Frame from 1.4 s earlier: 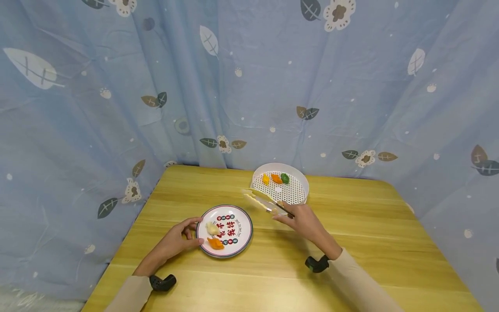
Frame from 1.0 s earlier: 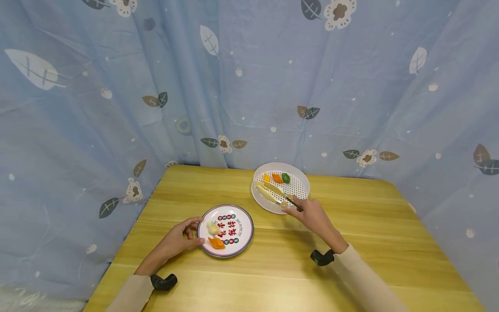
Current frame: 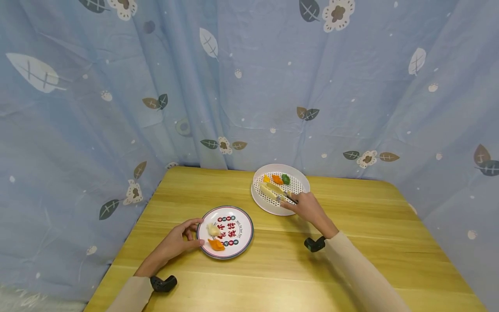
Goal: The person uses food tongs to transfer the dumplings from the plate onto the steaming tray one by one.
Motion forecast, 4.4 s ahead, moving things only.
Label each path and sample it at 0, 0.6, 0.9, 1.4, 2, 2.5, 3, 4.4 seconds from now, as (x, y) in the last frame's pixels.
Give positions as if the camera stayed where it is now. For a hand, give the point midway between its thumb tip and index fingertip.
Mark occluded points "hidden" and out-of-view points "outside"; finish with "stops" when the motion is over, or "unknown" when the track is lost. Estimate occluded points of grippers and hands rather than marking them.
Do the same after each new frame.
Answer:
food tongs with cream tips: (281, 196) (279, 198) (279, 196) (275, 200) (262, 215) (254, 230) (246, 235) (240, 234)
right hand: (285, 207) (283, 208) (281, 200) (276, 205) (268, 226) (257, 238) (250, 244) (244, 237)

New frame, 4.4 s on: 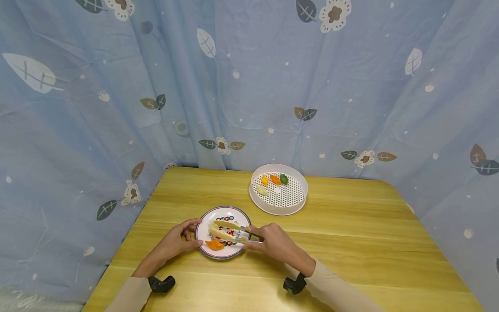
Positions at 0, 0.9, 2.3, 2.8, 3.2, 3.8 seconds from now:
food tongs with cream tips: (239, 234) (257, 220) (290, 201) (291, 198) stops
round white dumpling: (213, 226) (232, 209) (269, 187) stops
right hand: (242, 237) (263, 233) (292, 206) (293, 206) (294, 207) (293, 201)

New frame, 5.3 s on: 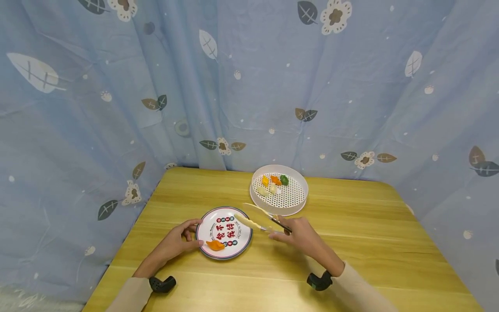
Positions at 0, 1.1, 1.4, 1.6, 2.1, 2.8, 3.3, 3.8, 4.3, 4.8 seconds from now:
food tongs with cream tips: (269, 223) (255, 246) (250, 248) (248, 247) (245, 248) (250, 243) (263, 229) (283, 212) (301, 201) (299, 198)
orange dumpling: (215, 245) (215, 245) (215, 245) (215, 245) (215, 243) (221, 234) (236, 217) (259, 198) (281, 185) (281, 186)
right hand: (270, 232) (256, 255) (252, 253) (250, 252) (251, 256) (254, 246) (268, 234) (287, 219) (304, 208) (304, 212)

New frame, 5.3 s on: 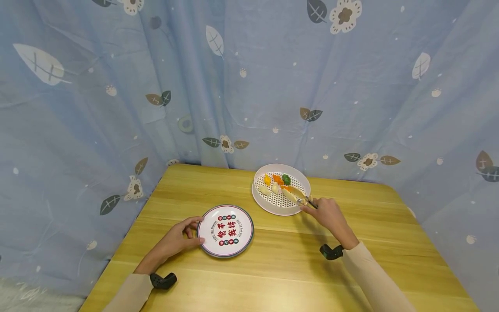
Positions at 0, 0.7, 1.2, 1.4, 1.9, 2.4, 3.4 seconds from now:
food tongs with cream tips: (301, 198) (301, 199) (299, 199) (297, 202) (282, 214) (273, 224) (261, 240)
right hand: (307, 211) (307, 212) (302, 206) (298, 208) (285, 219) (274, 231) (264, 246)

